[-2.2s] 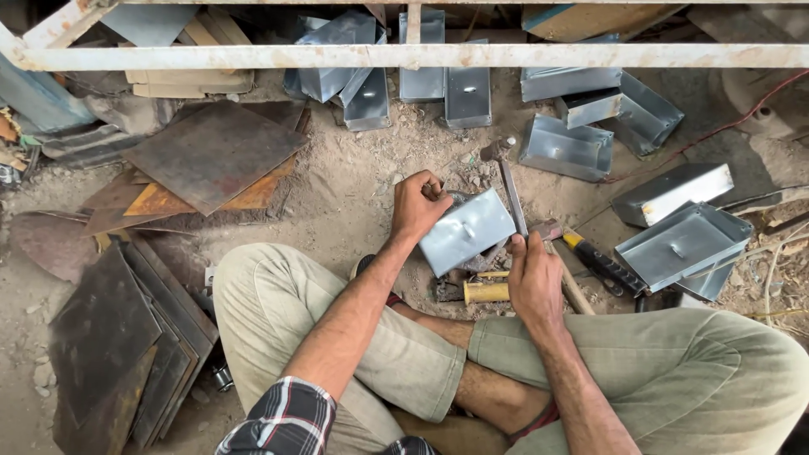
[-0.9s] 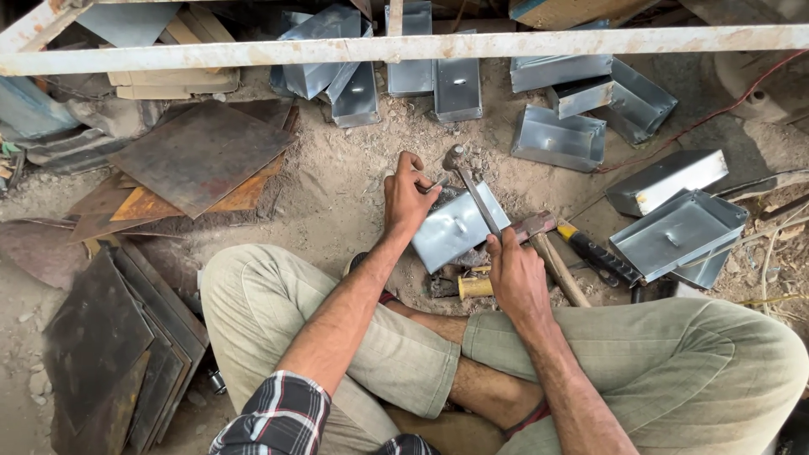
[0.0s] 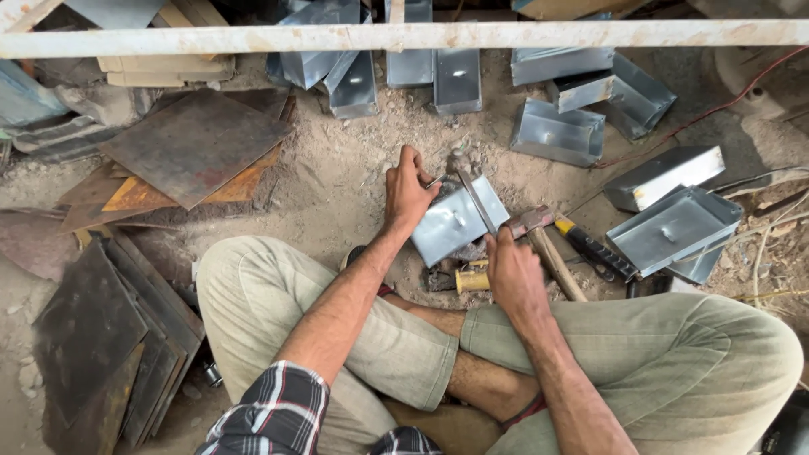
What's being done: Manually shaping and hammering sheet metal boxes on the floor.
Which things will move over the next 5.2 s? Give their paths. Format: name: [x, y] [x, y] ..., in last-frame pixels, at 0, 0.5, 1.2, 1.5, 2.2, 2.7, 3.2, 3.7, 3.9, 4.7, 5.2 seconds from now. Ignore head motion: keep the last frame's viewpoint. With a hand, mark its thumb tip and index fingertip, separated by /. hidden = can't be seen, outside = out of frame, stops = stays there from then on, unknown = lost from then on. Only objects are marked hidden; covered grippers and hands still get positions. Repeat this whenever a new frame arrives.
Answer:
small ball-peen hammer with metal handle: [477, 201] [492, 183] [481, 187] stops

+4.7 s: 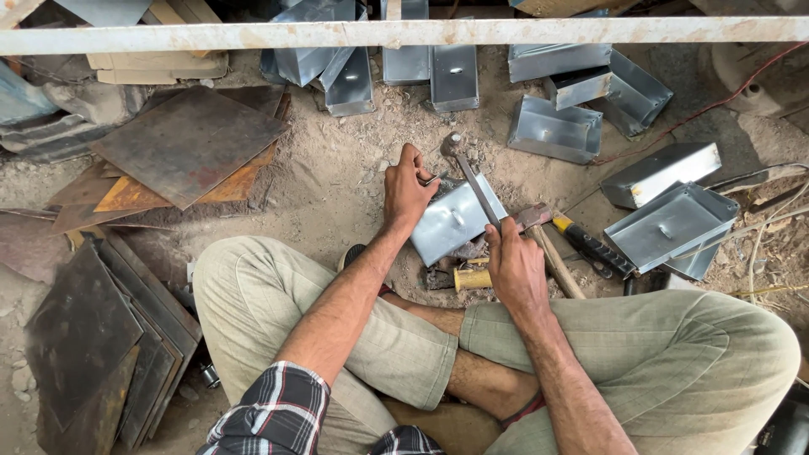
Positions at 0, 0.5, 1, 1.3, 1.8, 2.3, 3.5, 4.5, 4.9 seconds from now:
small ball-peen hammer with metal handle: [477, 190] [476, 188] [477, 189] [479, 187] [477, 188] [476, 190] [474, 195] [491, 180] [486, 185]
small square sheet metal piece: [435, 177] [433, 174] [428, 166] [432, 165] [436, 169] [436, 170] [437, 171] [419, 186] [427, 182]
left hand: [433, 176]/[421, 164] [433, 175]/[421, 163] [427, 168]/[406, 156] [431, 170]/[411, 157] [432, 170]/[416, 159] [433, 172]/[420, 162] [435, 172]/[422, 163] [421, 190]/[416, 164] [413, 188]/[413, 179]

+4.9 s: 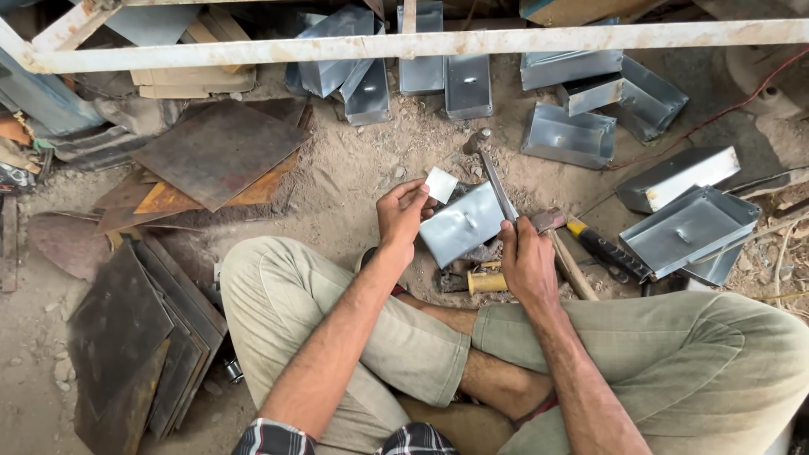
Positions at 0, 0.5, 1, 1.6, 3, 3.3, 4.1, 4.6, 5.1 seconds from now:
small ball-peen hammer with metal handle: [498, 187] [495, 189] [493, 192] [492, 191] [482, 205] [491, 191] [484, 200] [480, 202] [484, 190]
small square sheet metal piece: [440, 185] [423, 193] [442, 180] [451, 173] stops
left hand: [426, 191]/[426, 182] [421, 191]/[418, 179] [443, 183]/[432, 167] [448, 177]/[431, 154] [448, 178]/[430, 166] stops
right hand: [503, 226]/[510, 232] [501, 230]/[510, 230] [500, 231]/[507, 236] [503, 227]/[508, 239] [497, 236]/[507, 245] [504, 233]/[512, 243] [498, 236]/[505, 249] stops

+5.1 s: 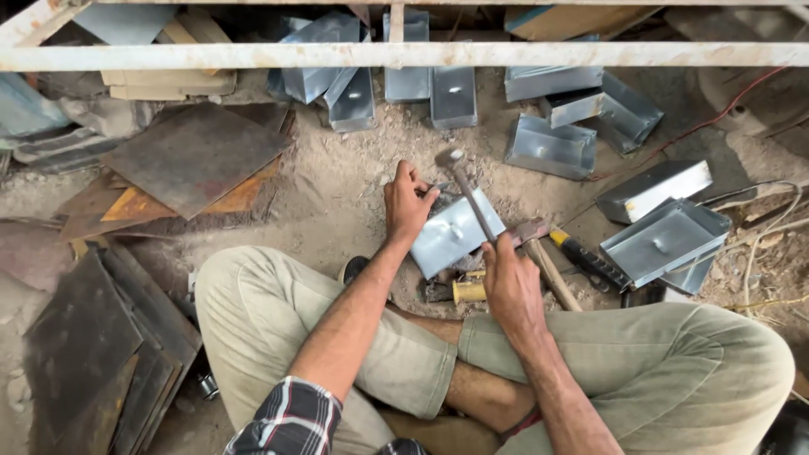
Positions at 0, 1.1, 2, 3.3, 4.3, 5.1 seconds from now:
small ball-peen hammer with metal handle: [473, 203] [476, 212] [497, 203] [482, 202] stops
left hand: [438, 193]/[416, 180] [434, 199]/[415, 184] [427, 190]/[416, 179] [437, 187]/[420, 163] [442, 189]/[425, 145] [441, 187]/[419, 142]
right hand: [486, 250]/[493, 257] [487, 254]/[495, 262] [500, 241]/[498, 261] [487, 248]/[498, 244] [491, 243]/[501, 248] [492, 243]/[498, 254]

